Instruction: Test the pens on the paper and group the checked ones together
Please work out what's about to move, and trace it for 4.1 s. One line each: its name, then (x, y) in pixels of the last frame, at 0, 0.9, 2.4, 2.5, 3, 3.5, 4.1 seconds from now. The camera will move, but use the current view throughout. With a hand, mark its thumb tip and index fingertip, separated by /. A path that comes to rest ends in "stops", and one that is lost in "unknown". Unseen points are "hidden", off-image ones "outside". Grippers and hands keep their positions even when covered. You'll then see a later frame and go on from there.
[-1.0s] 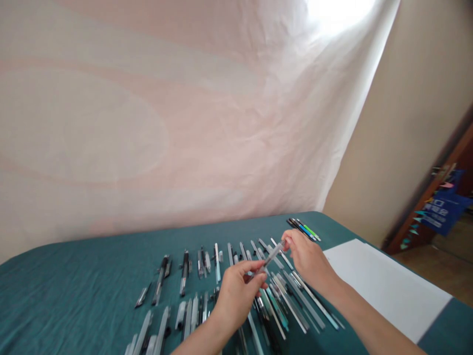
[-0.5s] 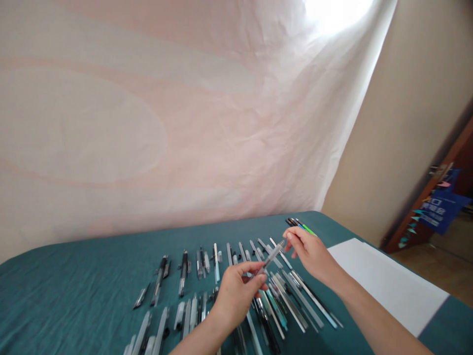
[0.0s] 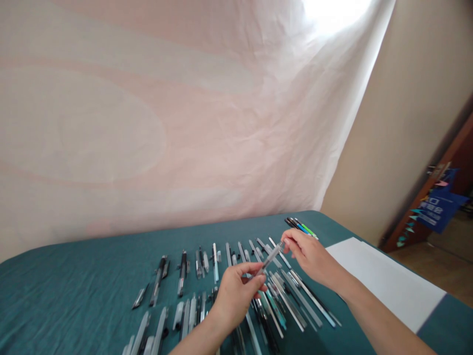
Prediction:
translucent gray pen: (266, 261) (268, 263) (268, 266) (267, 266) (268, 270) (303, 241) (352, 249)
left hand: (267, 278)/(267, 269) (272, 276)/(272, 274) (262, 267)/(278, 276) (262, 266)/(277, 275) (267, 271)/(277, 277) (287, 291)/(294, 304) outside
right hand: (289, 240)/(285, 246) (286, 238)/(283, 243) (291, 235)/(291, 240) (316, 221)/(319, 225) (333, 213)/(333, 208) (294, 248)/(290, 247) (336, 248)/(334, 248)

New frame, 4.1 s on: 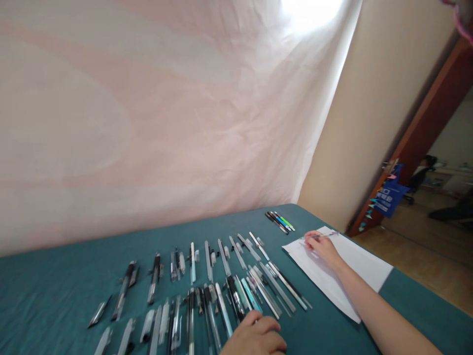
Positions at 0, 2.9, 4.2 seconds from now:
translucent gray pen: (322, 238) (268, 304) (277, 235)
left hand: outside (281, 351)/(286, 324) unknown
right hand: (308, 238)/(307, 238) (260, 282)/(249, 270) (280, 236)/(279, 238)

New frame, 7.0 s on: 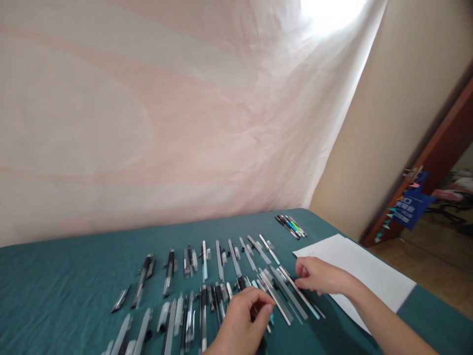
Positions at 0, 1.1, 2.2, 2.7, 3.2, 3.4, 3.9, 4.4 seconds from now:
white pen with light blue end: (300, 292) (307, 281) (264, 287) (271, 289) (268, 289) stops
left hand: (269, 306)/(275, 311) (271, 308)/(274, 309) (273, 303)/(275, 300) (279, 311)/(280, 306) (276, 304)/(279, 300) (274, 301)/(275, 296) (273, 300)/(275, 296) (274, 304)/(274, 299)
right hand: (299, 285)/(299, 280) (306, 282)/(306, 284) (293, 230)/(288, 229) (296, 230)/(291, 230) (282, 254)/(277, 256) (285, 267)/(283, 270) (295, 279)/(291, 282) (293, 266)/(291, 270)

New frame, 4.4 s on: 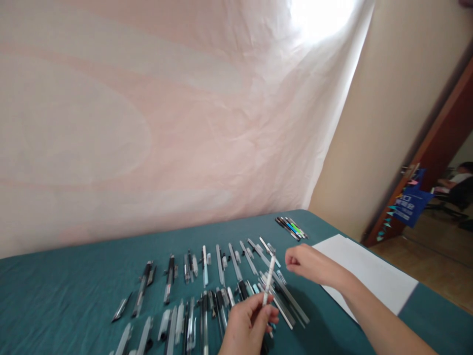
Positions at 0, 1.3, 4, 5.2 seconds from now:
white pen with light blue end: (266, 291) (275, 300) hidden (264, 288)
left hand: (274, 307)/(275, 301) (278, 313)/(283, 323) unknown
right hand: (293, 268)/(292, 271) (301, 267)/(299, 270) (274, 251)/(268, 253) (271, 250)/(269, 256)

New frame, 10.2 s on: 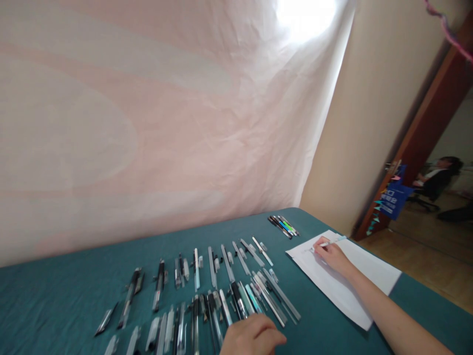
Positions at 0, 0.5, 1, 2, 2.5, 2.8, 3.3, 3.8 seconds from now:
white pen with light blue end: (330, 242) (330, 242) (327, 248) (287, 278) (293, 273) (273, 281) (278, 279) (276, 297)
small clear and light blue pen cap: hidden hidden hidden hidden hidden (243, 284) (227, 271) (229, 275)
right hand: (316, 247)/(317, 250) (317, 246)/(319, 250) (313, 240)/(309, 240) (274, 273)/(277, 271) (272, 272)/(276, 273) (249, 282)/(254, 281) (266, 264)/(249, 265) (258, 283)/(256, 295)

